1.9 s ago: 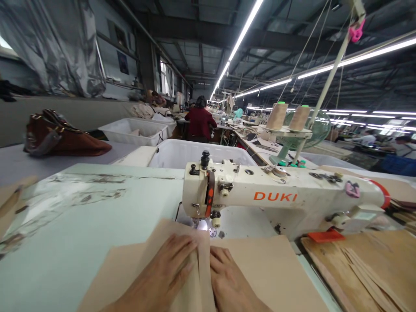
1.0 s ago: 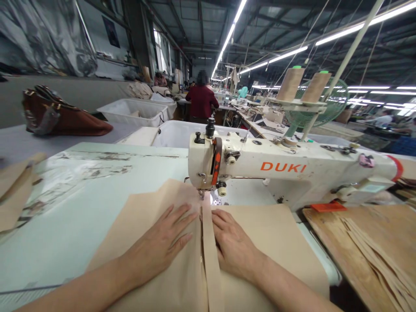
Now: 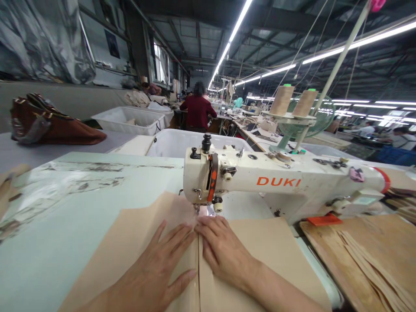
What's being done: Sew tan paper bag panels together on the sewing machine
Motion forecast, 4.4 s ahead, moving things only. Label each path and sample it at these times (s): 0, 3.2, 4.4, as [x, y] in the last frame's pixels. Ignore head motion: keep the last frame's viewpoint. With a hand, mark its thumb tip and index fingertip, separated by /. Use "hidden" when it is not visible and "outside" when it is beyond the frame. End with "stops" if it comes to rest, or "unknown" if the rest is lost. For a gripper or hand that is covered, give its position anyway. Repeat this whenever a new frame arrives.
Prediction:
tan bag panel with zipper: [198, 264] [206, 286] [196, 306]
right hand: [210, 240]/[198, 229] outside outside

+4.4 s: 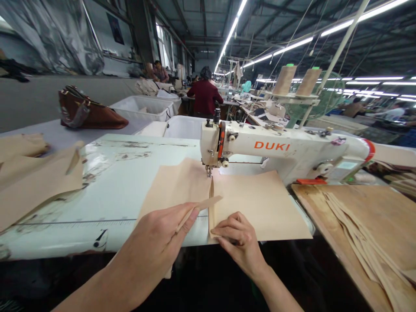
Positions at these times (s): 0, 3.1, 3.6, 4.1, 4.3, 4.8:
tan bag panel with zipper: [212, 205] [212, 185] [209, 178] [211, 186] [210, 183] [211, 175]
right hand: [217, 235]/[211, 232] [219, 184]/[209, 179] [214, 179]/[214, 178] unknown

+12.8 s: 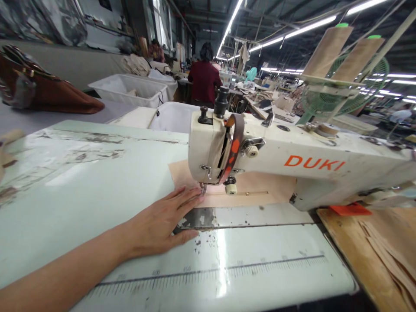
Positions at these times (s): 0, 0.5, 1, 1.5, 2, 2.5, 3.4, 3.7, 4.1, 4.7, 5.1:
tan bag panel with zipper: [234, 191] [233, 192] [234, 192] [235, 188] [234, 186] [235, 186] [257, 258] [259, 278] [266, 289] [266, 293] [263, 285]

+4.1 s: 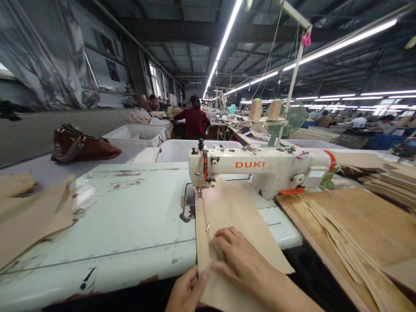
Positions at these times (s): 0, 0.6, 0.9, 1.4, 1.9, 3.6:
tan bag panel with zipper: [234, 230] [230, 224] [230, 224] [232, 222] [228, 210] [229, 219]
left hand: [211, 269]/[214, 270] [197, 255]/[208, 259] [200, 252]/[210, 252] [198, 223]/[197, 213] [204, 229]/[206, 205] [185, 270]/[208, 242]
right hand: [216, 269]/[211, 251] [222, 247]/[230, 265] [216, 276]/[207, 266] [217, 255]/[212, 264] unknown

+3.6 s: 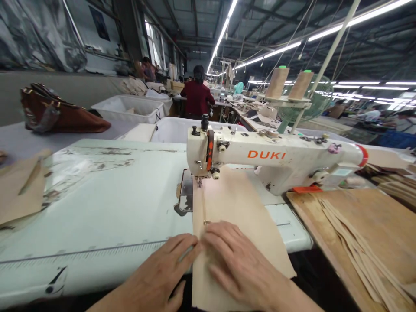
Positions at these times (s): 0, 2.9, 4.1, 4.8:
tan bag panel with zipper: [233, 221] [227, 197] [224, 198] [222, 193]
right hand: [212, 265]/[204, 240] [206, 192]/[207, 191] [211, 212]/[199, 204] [210, 196]/[201, 190]

